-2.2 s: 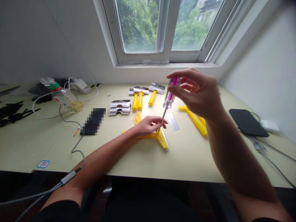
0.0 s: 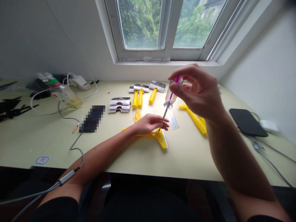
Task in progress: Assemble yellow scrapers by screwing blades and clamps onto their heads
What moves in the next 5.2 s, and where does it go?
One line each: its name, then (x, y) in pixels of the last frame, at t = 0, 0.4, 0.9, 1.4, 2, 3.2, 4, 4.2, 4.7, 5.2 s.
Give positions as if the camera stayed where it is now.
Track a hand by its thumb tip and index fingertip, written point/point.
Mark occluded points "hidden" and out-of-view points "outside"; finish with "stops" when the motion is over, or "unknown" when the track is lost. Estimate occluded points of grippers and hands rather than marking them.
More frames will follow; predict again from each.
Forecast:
purple-handled screwdriver: (169, 102) (167, 102) (170, 101) (177, 100) (172, 107) (178, 115) (179, 109) (180, 111) (178, 109) (179, 113)
left hand: (167, 125)/(169, 123) (168, 128)/(166, 124) (167, 127)/(163, 125) (165, 126)/(168, 125) (163, 139)/(165, 139) (164, 131)/(165, 134) (170, 138)/(166, 137) (171, 136)/(170, 135) (170, 136)/(167, 135) (171, 138)/(166, 137)
right hand: (173, 86)/(170, 80) (172, 88)/(166, 75) (167, 94)/(168, 79) (176, 89)/(183, 74) (170, 96)/(176, 84) (183, 104)/(179, 101) (177, 89)/(173, 85) (182, 104)/(176, 83) (182, 95)/(174, 83) (184, 93)/(177, 95)

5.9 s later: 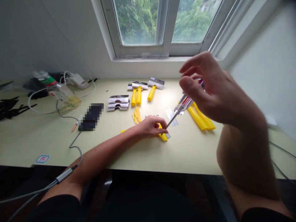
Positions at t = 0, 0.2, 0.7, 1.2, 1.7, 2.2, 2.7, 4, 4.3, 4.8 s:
purple-handled screwdriver: (181, 107) (178, 108) (175, 106) (169, 103) (170, 104) (170, 104) (193, 91) (166, 106) stops
yellow scraper handle: (145, 129) (145, 129) (146, 129) (145, 129) (145, 130) (145, 129) (147, 131) (144, 121) stops
left hand: (169, 133)/(164, 131) (169, 133)/(163, 131) (168, 131)/(163, 131) (169, 132)/(163, 130) (167, 131)/(166, 132) (169, 134)/(163, 131) (161, 125)/(157, 122) (150, 123)/(146, 121) (150, 123)/(145, 122) (149, 122)/(143, 121)
right hand: (178, 86)/(178, 77) (176, 98)/(181, 80) (176, 82)/(170, 82) (174, 83)/(172, 75) (177, 87)/(170, 79) (173, 100)/(167, 79) (200, 78)/(204, 53) (162, 114)/(164, 109) (162, 115)/(163, 109) (159, 115)/(155, 110)

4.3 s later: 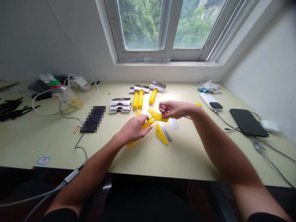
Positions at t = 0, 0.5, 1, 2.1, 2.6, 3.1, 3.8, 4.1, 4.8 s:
purple-handled screwdriver: (167, 110) (167, 109) (166, 108) (165, 121) (164, 103) (166, 108) (162, 111) (166, 107) (184, 117)
yellow scraper handle: (146, 125) (145, 124) (145, 125) (134, 117) (140, 121) (150, 129) (148, 128) (137, 116) (131, 114)
left hand: (151, 127)/(147, 125) (151, 125)/(145, 125) (151, 125)/(145, 126) (139, 113)/(135, 114) (145, 119)/(140, 120) (154, 131)/(152, 130) (153, 130)/(147, 131) (142, 118)/(138, 118) (135, 112)/(130, 116)
right hand: (163, 119)/(165, 113) (161, 119)/(157, 114) (161, 117)/(162, 117) (153, 123)/(153, 125) (159, 107)/(157, 106) (160, 117)/(159, 112) (158, 115)/(161, 117) (161, 110)/(164, 111) (172, 126)/(172, 124)

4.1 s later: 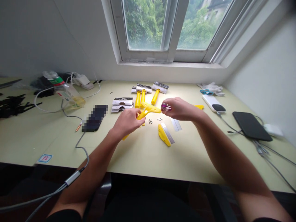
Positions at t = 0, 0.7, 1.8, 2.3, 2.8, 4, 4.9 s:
purple-handled screwdriver: (169, 108) (187, 118) hidden hidden (173, 113) (222, 108) (191, 114)
yellow scraper handle: (140, 117) (132, 114) (125, 110) (124, 110) (133, 114) (210, 117) (207, 121)
left hand: (145, 118)/(141, 119) (138, 112)/(132, 116) (133, 107)/(128, 111) (133, 107)/(129, 110) (142, 112)/(136, 115) (163, 145)/(167, 134) (162, 138)/(162, 140)
right hand: (164, 111)/(167, 112) (175, 127)/(175, 125) unknown

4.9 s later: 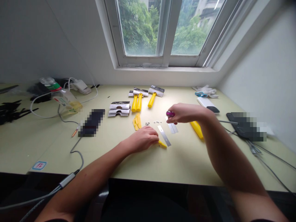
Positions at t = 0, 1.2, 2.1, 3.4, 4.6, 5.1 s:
purple-handled screwdriver: (185, 117) (165, 117) (182, 143) (170, 124) (189, 145) (186, 135)
yellow clamp plate: (160, 143) (126, 112) (142, 130) (135, 130) hidden (133, 125)
steel scraper blade: (164, 136) (164, 136) (164, 136) (164, 136) (165, 131) (163, 124)
left hand: (159, 141)/(158, 143) (131, 106)/(131, 109) (144, 132)/(146, 134) (140, 124)/(142, 124) (142, 126)/(143, 128) unknown
right hand: (169, 122)/(176, 122) (149, 114)/(148, 114) (164, 146)/(164, 148) (155, 124)/(156, 126) (171, 145)/(167, 140) (163, 134)/(165, 134)

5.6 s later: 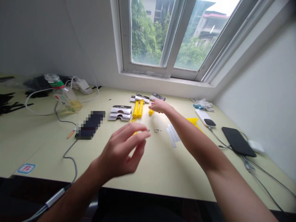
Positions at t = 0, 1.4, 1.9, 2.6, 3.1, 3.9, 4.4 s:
purple-handled screwdriver: (163, 109) (176, 147) (175, 144) (178, 144) (177, 143) (178, 142) (192, 117)
yellow scraper with blade: (153, 108) (150, 123) (151, 124) (154, 124) (152, 124) (147, 118) (157, 129)
black and white cardboard sleeve: (158, 97) (146, 109) (146, 111) (148, 109) (145, 110) (155, 118) (162, 127)
right hand: (150, 108)/(153, 107) (156, 140)/(152, 131) (156, 136)/(157, 134) (157, 134)/(161, 133) (156, 134)/(162, 132) (156, 133)/(161, 130) (171, 110)/(171, 114)

